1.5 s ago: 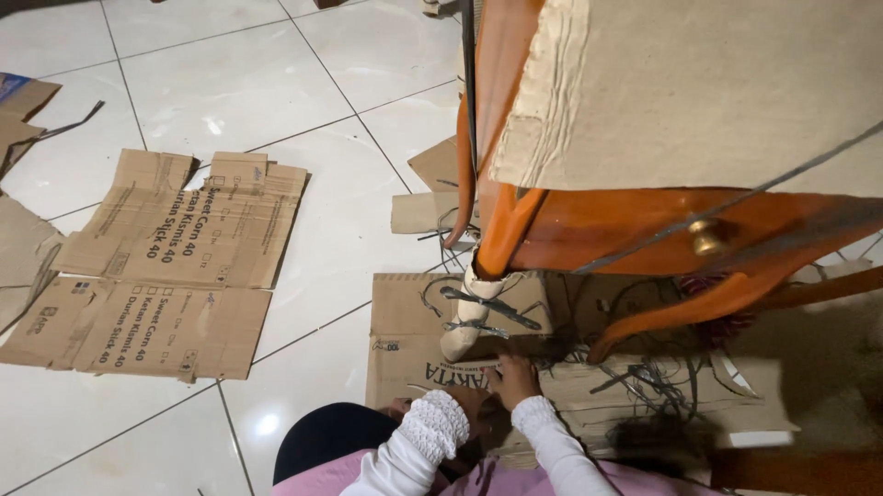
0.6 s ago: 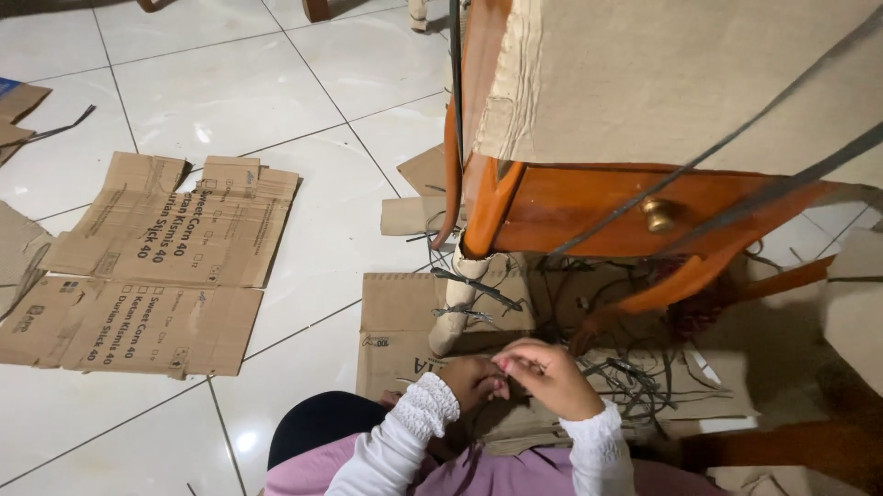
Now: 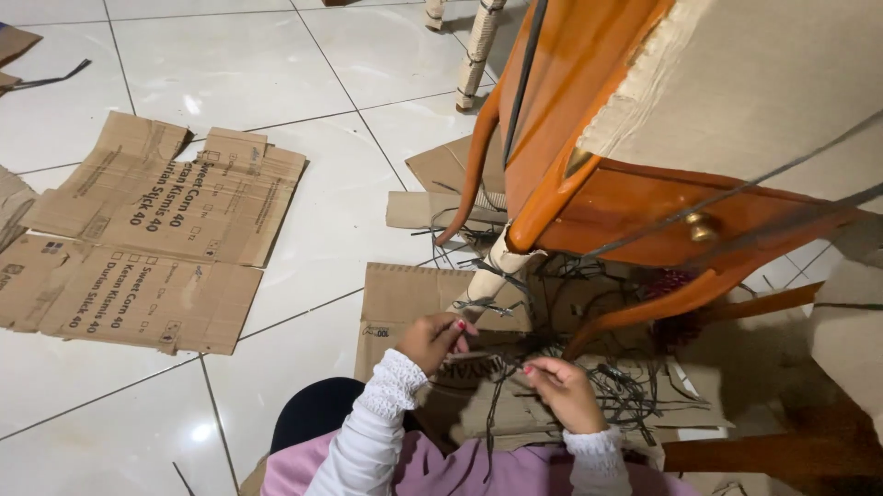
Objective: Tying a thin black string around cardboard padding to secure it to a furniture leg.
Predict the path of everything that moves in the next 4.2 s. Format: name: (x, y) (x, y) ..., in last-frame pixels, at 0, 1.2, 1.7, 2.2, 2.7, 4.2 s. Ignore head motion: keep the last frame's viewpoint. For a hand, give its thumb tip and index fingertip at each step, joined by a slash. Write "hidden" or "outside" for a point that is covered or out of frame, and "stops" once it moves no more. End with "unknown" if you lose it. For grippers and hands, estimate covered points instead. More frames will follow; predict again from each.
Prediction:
thin black string: (494, 360) (471, 313) (475, 342) (474, 352) (475, 345) (472, 335)
left hand: (461, 324)/(474, 333) (434, 337)/(435, 329) (466, 350)/(475, 338) (446, 358)/(465, 353) (447, 343)/(454, 332) (461, 341)/(465, 338)
right hand: (527, 371)/(523, 364) (485, 312)/(483, 306) (476, 349)/(475, 343) (487, 357)/(490, 349) (508, 353)/(508, 346) (478, 344)/(475, 339)

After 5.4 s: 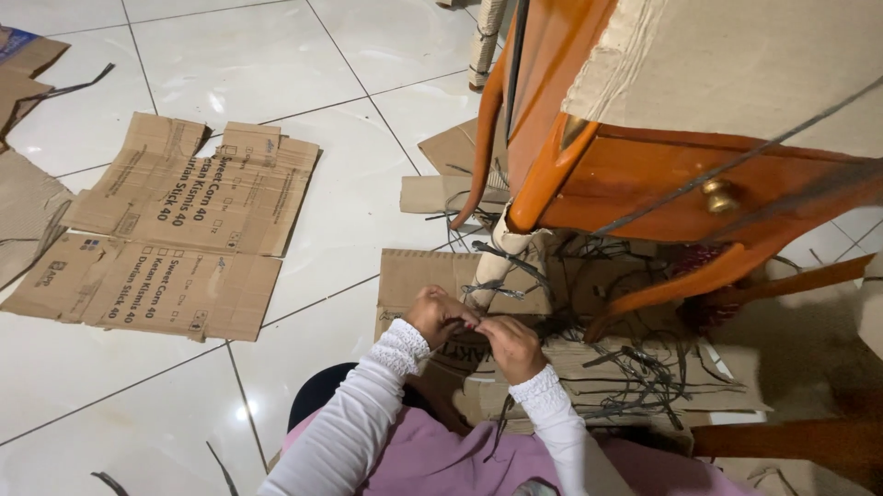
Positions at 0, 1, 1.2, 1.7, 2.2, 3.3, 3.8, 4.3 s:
thin black string: (477, 321) (477, 319) (474, 325) (476, 321) (475, 314) (480, 315) (490, 306) (496, 321)
left hand: (467, 323)/(476, 321) (477, 310)/(464, 290) (482, 310)/(469, 306) (481, 315)/(475, 317) (475, 312)/(465, 320) (460, 317)/(465, 315) (469, 324)/(469, 325) (488, 321)/(497, 319)
right hand: (481, 327)/(478, 325) (484, 331)/(478, 328) (477, 333)/(473, 331) (480, 330)/(481, 322) (477, 321)/(475, 318) (503, 319)/(501, 315) (508, 304)/(508, 300) (502, 329)/(505, 325)

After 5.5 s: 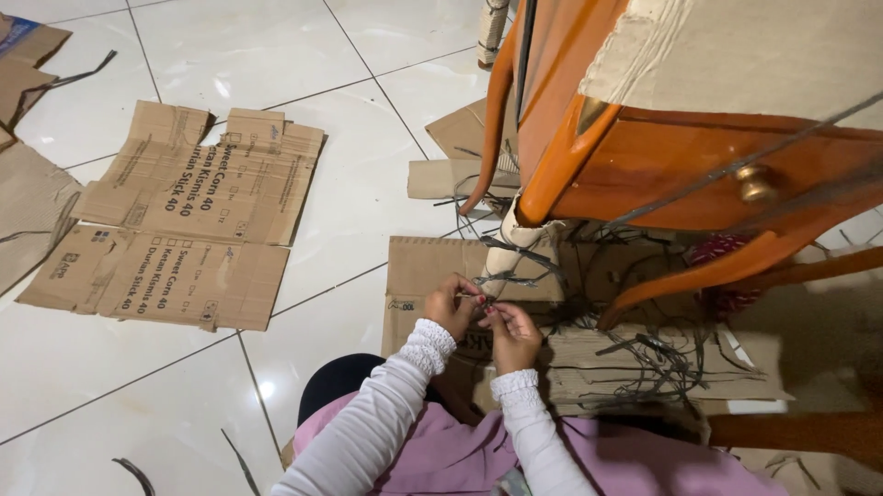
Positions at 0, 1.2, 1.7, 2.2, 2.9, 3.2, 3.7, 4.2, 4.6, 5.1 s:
thin black string: hidden hidden hidden hidden hidden hidden (540, 373) (524, 369) (515, 351) (503, 424)
left hand: (483, 298)/(476, 294) (482, 309)/(471, 292) (488, 314)/(473, 297) (491, 309)/(474, 294) (473, 296)/(462, 278) (513, 401)/(504, 365) (518, 401)/(533, 399) (494, 355)/(506, 362) (455, 331)/(470, 336) (521, 419)/(510, 423)
right hand: (491, 311)/(493, 306) (495, 311)/(495, 307) (495, 311)/(494, 307) (494, 312)/(492, 307) (503, 309)/(504, 302) (599, 376)/(594, 358) (559, 372)/(554, 349) (552, 383)/(545, 378) (571, 370)/(563, 370) (517, 419)/(510, 414)

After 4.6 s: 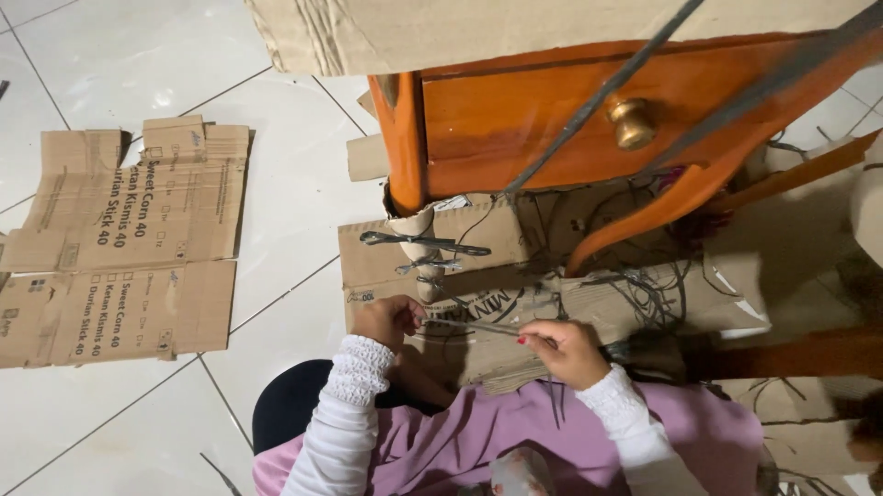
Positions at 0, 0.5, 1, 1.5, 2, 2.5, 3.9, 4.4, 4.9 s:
thin black string: (469, 327) (464, 404) (496, 371) (500, 321) (502, 317) (477, 331) (474, 308) (475, 306) (454, 308)
left hand: (407, 316)/(423, 318) (491, 390)/(480, 397) (467, 376)/(474, 382) (469, 361)/(476, 353) (469, 371)/(492, 322) (478, 324)/(482, 324) (418, 258)/(417, 235) (427, 258)/(427, 225) (432, 304)/(430, 294)
right hand: (526, 337)/(517, 339) (465, 404)/(457, 399) (527, 363)/(532, 372) (523, 304)/(528, 296) (509, 266)/(519, 242) (482, 337)/(474, 334) (498, 258)/(497, 254) (484, 258)/(479, 256) (466, 291)/(461, 299)

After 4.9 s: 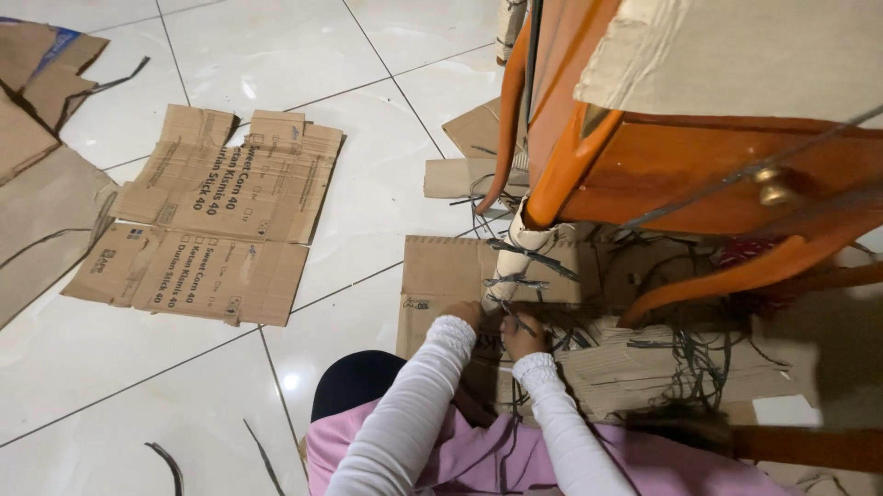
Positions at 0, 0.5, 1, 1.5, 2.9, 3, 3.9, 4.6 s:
thin black string: (494, 331) (484, 320) (488, 335) (485, 331) (480, 320) (479, 320) (484, 314) (495, 326)
left hand: (472, 323)/(471, 314) (476, 332)/(473, 329) (489, 327)/(491, 325) (495, 329)/(505, 325) (479, 312)/(481, 310) (476, 313)/(476, 310) (461, 313)/(464, 306) (489, 333)/(490, 322)
right hand: (511, 316)/(504, 323) (500, 325)/(491, 309) (492, 341)/(492, 347) (486, 332)/(485, 334) (492, 318)/(480, 315) (491, 319)/(477, 316) (508, 311)/(507, 310) (502, 324)/(502, 319)

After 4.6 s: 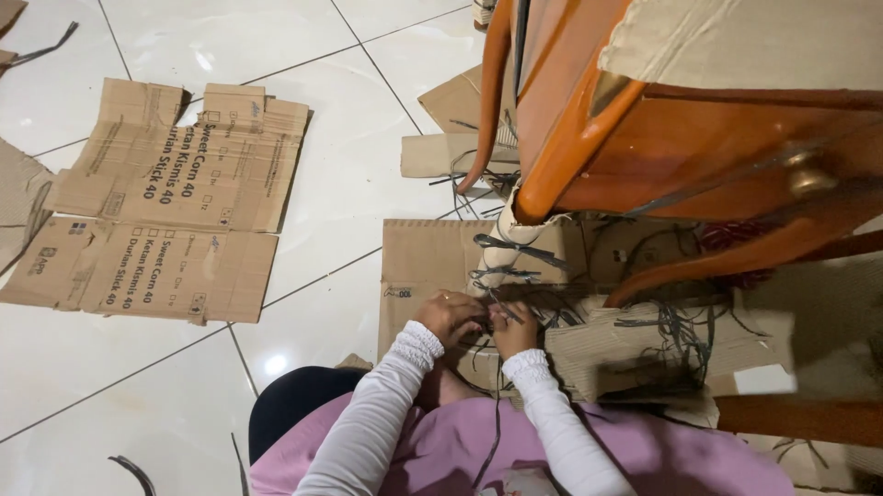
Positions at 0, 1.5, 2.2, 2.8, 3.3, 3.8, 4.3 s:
thin black string: (487, 317) (469, 306) (464, 303) (464, 300) (472, 301) (468, 307) (465, 306)
left hand: (482, 325)/(482, 314) (465, 299)/(463, 294) (449, 293)/(449, 292) (467, 313)/(449, 270) (466, 313)/(461, 294) (466, 307)/(440, 284) (459, 306)/(439, 298)
right hand: (494, 314)/(494, 309) (477, 310)/(471, 304) (482, 302)/(469, 301) (481, 304)/(479, 300) (481, 306)/(474, 303) (476, 308)/(472, 304) (470, 312)/(471, 305)

